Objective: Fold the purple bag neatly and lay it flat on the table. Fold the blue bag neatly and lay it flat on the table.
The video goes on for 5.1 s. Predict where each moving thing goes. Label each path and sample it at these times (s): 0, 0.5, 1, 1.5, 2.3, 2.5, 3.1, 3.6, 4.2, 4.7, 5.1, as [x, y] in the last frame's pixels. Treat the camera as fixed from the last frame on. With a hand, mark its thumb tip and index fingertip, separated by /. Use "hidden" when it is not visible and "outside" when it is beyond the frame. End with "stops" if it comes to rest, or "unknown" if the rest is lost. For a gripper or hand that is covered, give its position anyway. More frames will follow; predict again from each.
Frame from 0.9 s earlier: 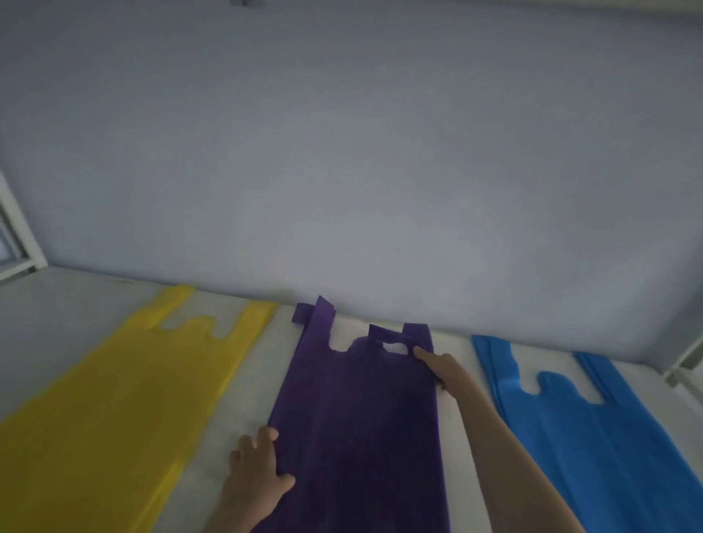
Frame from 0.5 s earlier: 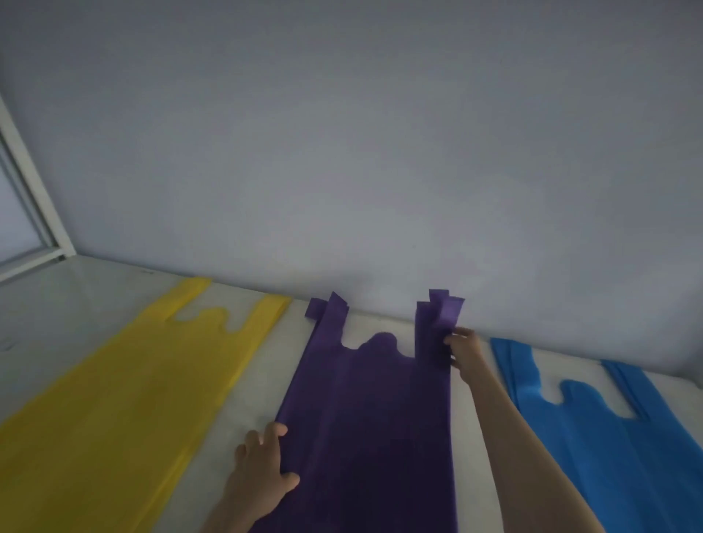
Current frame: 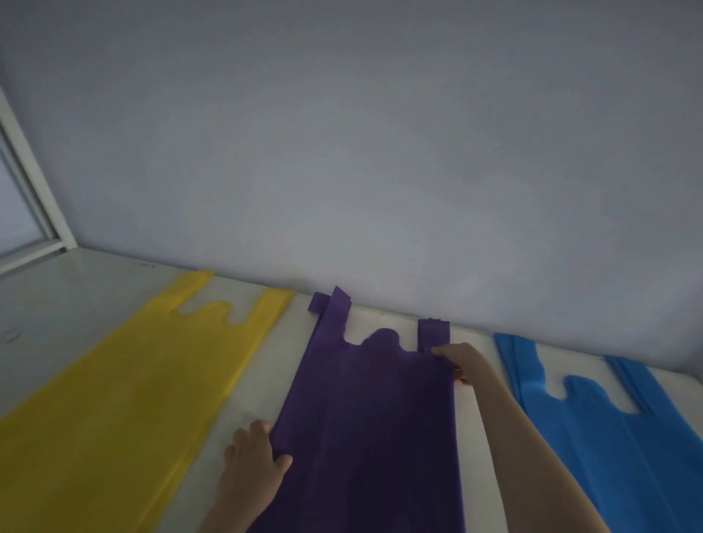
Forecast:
purple bag stack: [371, 433] [371, 453] [369, 456] [361, 454] [364, 458] [364, 461] [368, 463] [358, 455] stops
blue bag stack: [626, 467] [626, 467] [626, 467] [626, 467] [626, 467] [626, 467] [626, 467] [626, 467] outside outside outside
left hand: [290, 447]/[269, 423] [277, 482]/[266, 460] [278, 486]/[262, 452] [338, 337]/[312, 332] [314, 371]/[303, 377] [313, 384]/[305, 382] [310, 392]/[296, 373] [510, 485]/[496, 462] outside/[564, 525] outside/[543, 524] outside/[527, 504]
right hand: [433, 352]/[442, 361] [444, 379]/[453, 382] [434, 386]/[463, 377] [446, 410]/[461, 421] [445, 440]/[457, 445] [445, 438]/[454, 446] [460, 430]/[465, 418] [600, 400]/[582, 388] [651, 408]/[671, 422] [655, 431]/[690, 434] [666, 426]/[696, 446]

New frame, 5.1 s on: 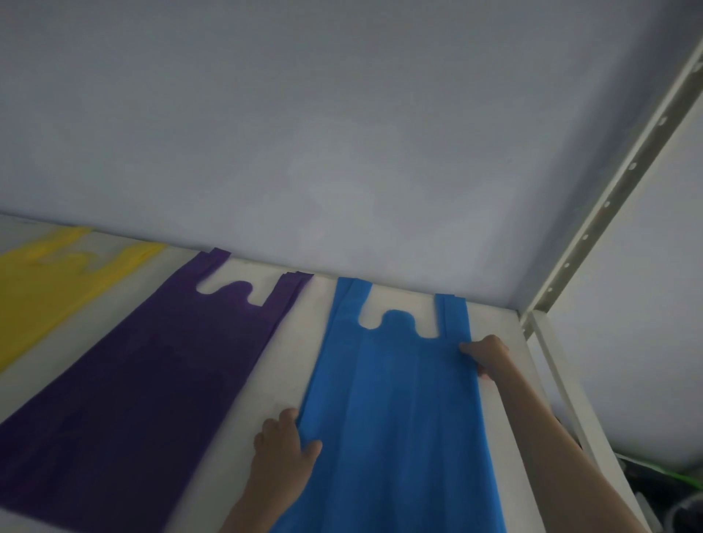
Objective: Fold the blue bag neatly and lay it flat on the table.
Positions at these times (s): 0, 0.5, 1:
blue bag stack: [393, 412] [398, 423] [395, 431]
left hand: [317, 433]/[297, 407] [323, 392]/[307, 374] [311, 416]/[301, 408]
right hand: [461, 348]/[474, 361] [471, 434]/[487, 426] outside/[503, 519]

